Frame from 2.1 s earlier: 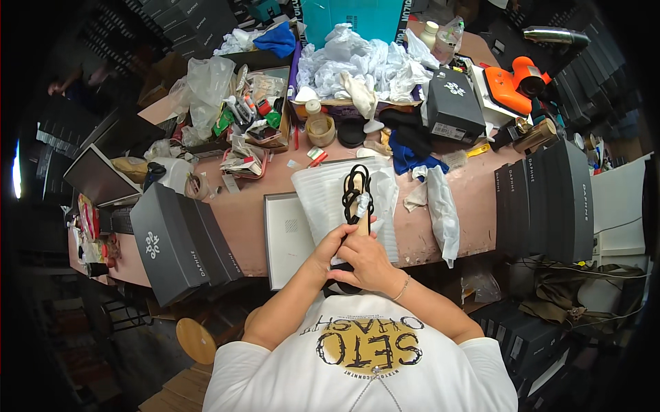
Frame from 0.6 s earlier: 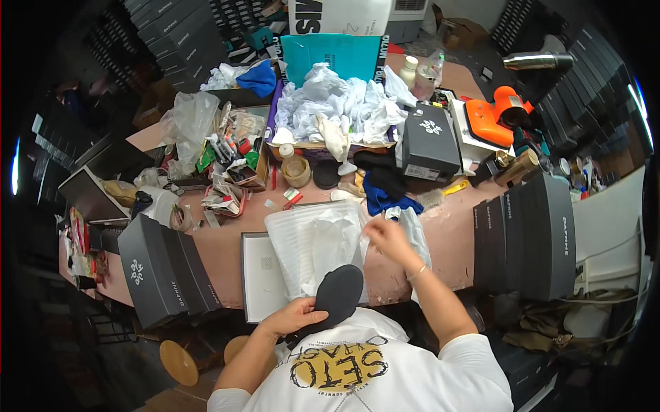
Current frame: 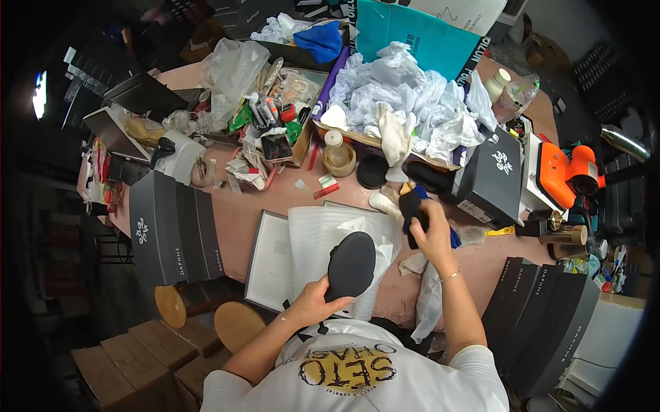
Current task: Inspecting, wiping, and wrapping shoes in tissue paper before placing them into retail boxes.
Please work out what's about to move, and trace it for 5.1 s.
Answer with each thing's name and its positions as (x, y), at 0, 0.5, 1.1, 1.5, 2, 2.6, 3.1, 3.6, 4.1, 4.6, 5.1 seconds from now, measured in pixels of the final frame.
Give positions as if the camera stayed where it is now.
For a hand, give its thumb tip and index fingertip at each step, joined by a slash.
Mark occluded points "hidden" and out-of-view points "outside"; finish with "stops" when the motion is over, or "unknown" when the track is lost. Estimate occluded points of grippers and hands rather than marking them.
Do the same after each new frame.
black strappy sandal: (348, 276) (329, 278) (331, 305) (319, 302) (307, 290) (333, 265) (329, 297) stops
black strappy sandal: hidden hidden hidden hidden hidden hidden hidden hidden (310, 278) (314, 285) (358, 254)
white tissue shoe bag: (429, 301) (429, 301) (429, 301) (429, 301) (429, 301) (429, 301) (396, 305) (323, 281) (310, 275) (313, 272) (290, 211)
black sponge pad: (411, 216) (351, 237) (350, 255) (368, 265) (311, 311) (421, 243) (425, 236) stops
left hand: (350, 302)/(346, 281) (339, 304)/(330, 282) (331, 324)/(324, 301) (326, 325)/(324, 307) (286, 282)/(315, 271) (336, 250)/(341, 249) (363, 295)/(366, 272) (285, 244)/(313, 244) (283, 276)/(292, 255) (250, 234)/(267, 220) (307, 291)/(308, 252)
right hand: (414, 218)/(421, 205) (356, 242)/(351, 223) (348, 266)/(349, 258) (373, 263)/(374, 252) (319, 314)/(310, 305) (422, 252)/(439, 237) (401, 301)/(397, 296) (350, 324)/(344, 311) (332, 299)/(338, 271) (350, 306)/(344, 281) (387, 288)/(379, 283)

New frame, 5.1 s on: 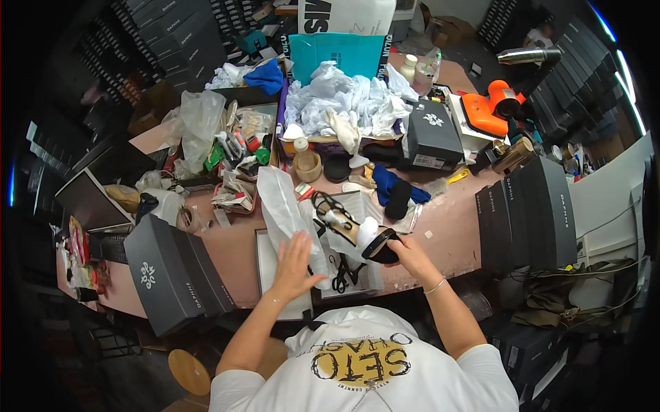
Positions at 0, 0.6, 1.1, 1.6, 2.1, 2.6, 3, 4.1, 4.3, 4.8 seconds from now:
black strappy sandal: (353, 227) (324, 240) (332, 253) (333, 265) (331, 271) (320, 287) (290, 271) (301, 257) (338, 259) (315, 228)
black sponge pad: (398, 200) (395, 203) (341, 164) (326, 229) (321, 264) (342, 324) (349, 284) (399, 219) (406, 192) (406, 192)
left hand: (323, 278)/(312, 240) (299, 230)/(337, 231) (303, 240)/(341, 242) (309, 250)/(346, 256) (301, 261)/(344, 263) (292, 268)/(329, 267) (254, 257)/(290, 251) (265, 236)/(308, 238) (336, 274)/(332, 231) (336, 280)/(317, 238)
right hand: (388, 241)/(380, 244) (392, 204)/(404, 187) (347, 176)/(339, 159) (328, 218)/(328, 210) (327, 260)/(328, 252) (351, 325)/(339, 326) (355, 295)/(344, 290) (398, 228)/(398, 207) (382, 232)/(370, 204) (344, 254)/(338, 231)

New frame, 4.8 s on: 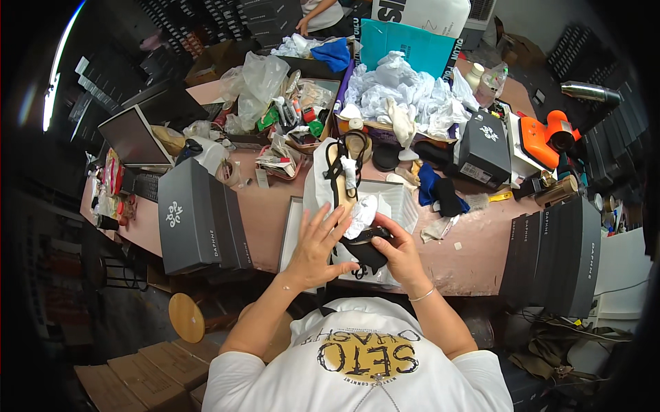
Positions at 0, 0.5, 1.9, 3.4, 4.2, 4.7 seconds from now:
black strappy sandal: (351, 206) (341, 211) (329, 248) (414, 265) (370, 288) (372, 269)
white tissue shoe bag: (321, 180) (321, 180) (321, 180) (343, 245) (338, 245) (389, 246)
left hand: (357, 263)/(350, 216) (338, 228)/(340, 216) (327, 243)/(336, 250) (335, 260)/(333, 257) (326, 255)/(332, 267) (333, 225)/(360, 223)
right hand: (372, 239)/(372, 216) (357, 265)/(361, 234) (336, 291)/(330, 257) (439, 298)/(403, 289) (397, 317)/(354, 318) (392, 286)/(362, 295)

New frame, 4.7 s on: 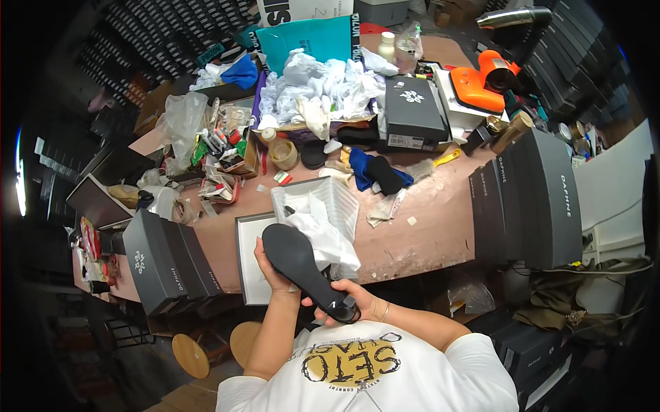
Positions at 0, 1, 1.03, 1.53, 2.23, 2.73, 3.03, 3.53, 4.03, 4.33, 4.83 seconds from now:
black strappy sandal: (305, 270) (294, 281) (293, 282) (280, 287) (272, 277) (266, 277) (268, 278) (259, 280) (278, 287) (272, 288) (267, 287)
white tissue shoe bag: (322, 243) (312, 259) (310, 259) (295, 263) (285, 254) (280, 252) (282, 256) (265, 256) (245, 238) (243, 236) (240, 234)
stained white rag: (383, 210) (381, 218) (377, 222) (321, 190) (271, 134) (305, 121) (313, 132) (273, 150) (255, 242) (251, 248) (248, 244)
small clear bottle with cream cap: (274, 142) (274, 142) (274, 142) (274, 142) (276, 144) (292, 136) (293, 134) (276, 143) stops
left hand: (256, 237)/(282, 229) (279, 243)/(307, 239) (277, 242)/(306, 239) (259, 249)/(286, 242) (256, 247)/(278, 239) (247, 251)/(271, 239) (249, 250)/(270, 237) (236, 253)/(256, 238) (253, 247)/(279, 233) (247, 249)/(275, 233) (236, 250)/(267, 233)
right hand: (331, 282)/(305, 297) (377, 223)/(378, 218) (376, 219)/(377, 216) (324, 173)/(321, 169) (276, 136)/(277, 132) (308, 127)/(313, 115) (313, 125)/(321, 115) (277, 157)/(277, 153) (270, 254)/(263, 250) (267, 270)/(257, 266) (260, 264)/(251, 260)

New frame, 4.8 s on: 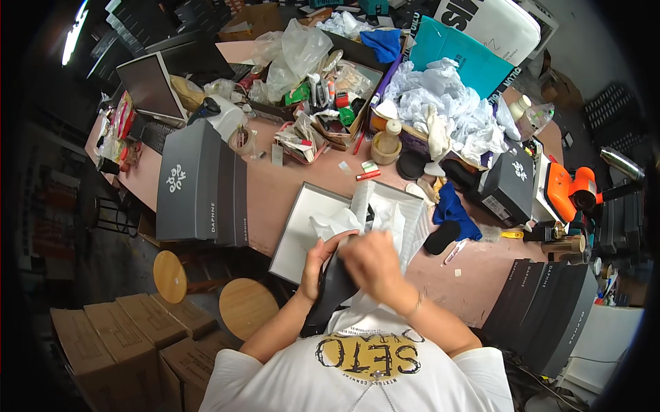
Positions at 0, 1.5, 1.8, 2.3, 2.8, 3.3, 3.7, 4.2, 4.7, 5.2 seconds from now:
black strappy sandal: (332, 286) (325, 277) (327, 276) (323, 280) (332, 276) (336, 265) (335, 262) (337, 256) (341, 264) (333, 271)
white tissue shoe bag: (336, 224) (362, 244) (365, 253) (364, 257) (375, 264) (378, 256) (373, 255) (373, 246) (345, 209) (369, 237)
black sponge pad: (441, 238) (441, 238) (441, 238) (441, 238) (441, 238) (440, 236) (443, 243) (419, 160) (353, 225) (336, 277)
stained white rag: (349, 243) (321, 282) (312, 298) (400, 238) (432, 241) (477, 238) stops
left hand: (319, 235)/(356, 230) (314, 233)/(349, 232) (314, 235)/(346, 233) (310, 241)/(343, 230) (319, 239)/(352, 235) (324, 231)/(357, 224) (326, 228)/(354, 222) (330, 222)/(355, 219) (331, 223)/(364, 222) (319, 236)/(352, 228)
right hand: (343, 264)/(339, 260) (335, 288)/(326, 280) (328, 296)/(318, 292) (403, 237)/(404, 232) (460, 232)/(463, 229) (434, 233)/(450, 233) (448, 252)/(451, 249) (417, 169)/(417, 155) (352, 248)/(351, 237) (349, 278)/(347, 267)

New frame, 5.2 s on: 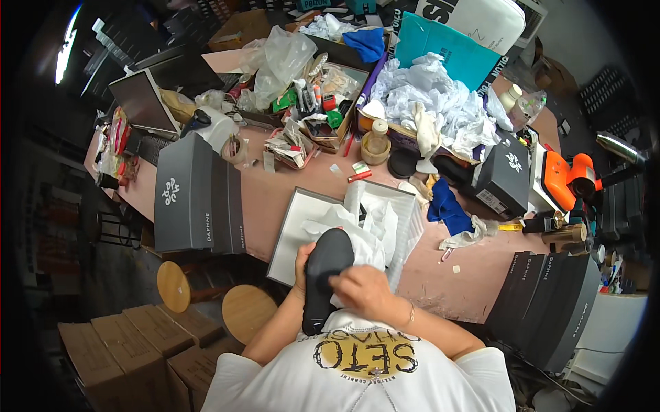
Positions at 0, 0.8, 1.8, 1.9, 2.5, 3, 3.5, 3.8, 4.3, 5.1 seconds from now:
black strappy sandal: hidden (361, 264) (361, 264) (361, 264) (361, 264) (361, 264) (361, 264) (361, 264) (360, 248) (433, 285)
black strappy sandal: (325, 275) (320, 244) (350, 275) (364, 274) (386, 288) (344, 297) (394, 273) (437, 308) hidden hidden
white tissue shoe bag: (359, 239) (358, 225) (276, 199) (282, 191) (310, 230) (329, 230) (389, 255) (436, 299) (469, 289) (469, 289)
white tissue shoe bag: (379, 218) (379, 218) (379, 218) (379, 218) (379, 218) (379, 218) (379, 218) (379, 218) (379, 218) (379, 241)
black sponge pad: (328, 281) (430, 205) stops
left hand: (308, 241)/(342, 232) (290, 199)/(315, 196) (245, 188)/(239, 162) (245, 187)/(243, 158) (301, 226)/(304, 216) (335, 253)/(335, 244) (395, 329)/(405, 324) (416, 356)/(426, 353) (356, 280)/(358, 268) (368, 251)/(381, 224)
right hand: (340, 281)/(337, 271) (391, 265)/(383, 268) (355, 312)/(343, 285) (371, 311)/(351, 289) (407, 301)/(374, 301) (364, 304)/(350, 287) (415, 290)/(403, 276) (441, 299)/(431, 288) (363, 267)/(369, 248) (410, 318)/(428, 290)

